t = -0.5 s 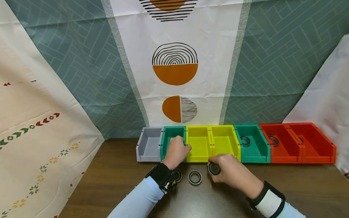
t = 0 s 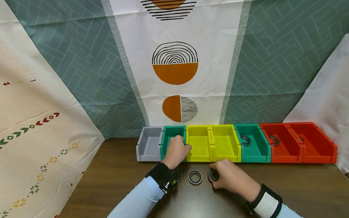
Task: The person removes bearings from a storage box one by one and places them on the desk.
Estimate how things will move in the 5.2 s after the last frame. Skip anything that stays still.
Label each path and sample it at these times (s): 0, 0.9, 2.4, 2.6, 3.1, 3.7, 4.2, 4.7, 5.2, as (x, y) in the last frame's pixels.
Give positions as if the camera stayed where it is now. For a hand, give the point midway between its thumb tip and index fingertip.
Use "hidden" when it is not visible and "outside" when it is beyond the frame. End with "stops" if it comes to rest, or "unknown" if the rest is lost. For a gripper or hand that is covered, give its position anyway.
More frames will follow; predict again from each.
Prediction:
right hand: (209, 178) (209, 179) (242, 131) (243, 133) (239, 140) (239, 143) (240, 146) stops

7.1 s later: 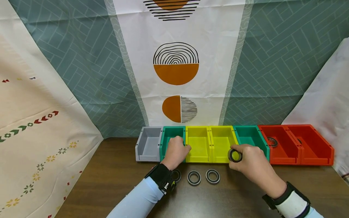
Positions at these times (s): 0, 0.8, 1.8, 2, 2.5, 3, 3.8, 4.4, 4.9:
black and silver ball bearing: (235, 156) (233, 169) (232, 173) stops
right hand: (230, 155) (227, 170) (229, 177) (227, 172) (245, 133) (266, 128) (268, 140) (268, 142) (266, 144)

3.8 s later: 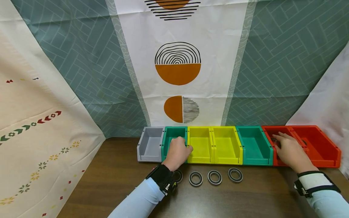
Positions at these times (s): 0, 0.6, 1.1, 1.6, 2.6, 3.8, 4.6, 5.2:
black and silver ball bearing: (276, 143) hidden hidden (276, 144) (278, 146) (282, 134) (266, 146) (259, 162)
right hand: (272, 141) (271, 143) (270, 145) (273, 147) (276, 150) (278, 135) (260, 146) (252, 161)

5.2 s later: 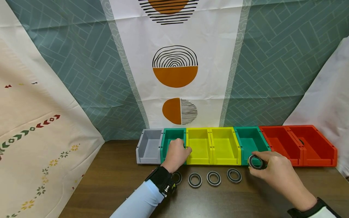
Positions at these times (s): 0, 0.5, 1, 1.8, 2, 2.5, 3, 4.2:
black and silver ball bearing: (257, 162) (254, 169) (254, 172) (253, 175) stops
right hand: (250, 161) (248, 169) (247, 174) (247, 176) (246, 172) (258, 146) (278, 135) (293, 134)

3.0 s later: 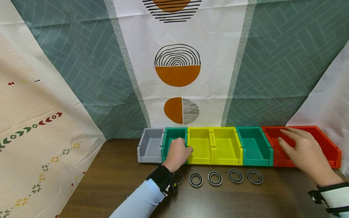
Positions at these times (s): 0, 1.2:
right hand: (281, 136) (296, 136)

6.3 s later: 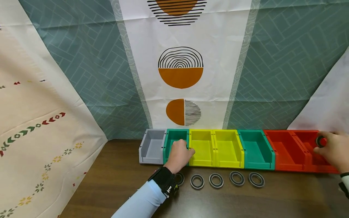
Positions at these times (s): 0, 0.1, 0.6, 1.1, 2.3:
black and silver ball bearing: (320, 142) (322, 141) (302, 144) (286, 161) (281, 179)

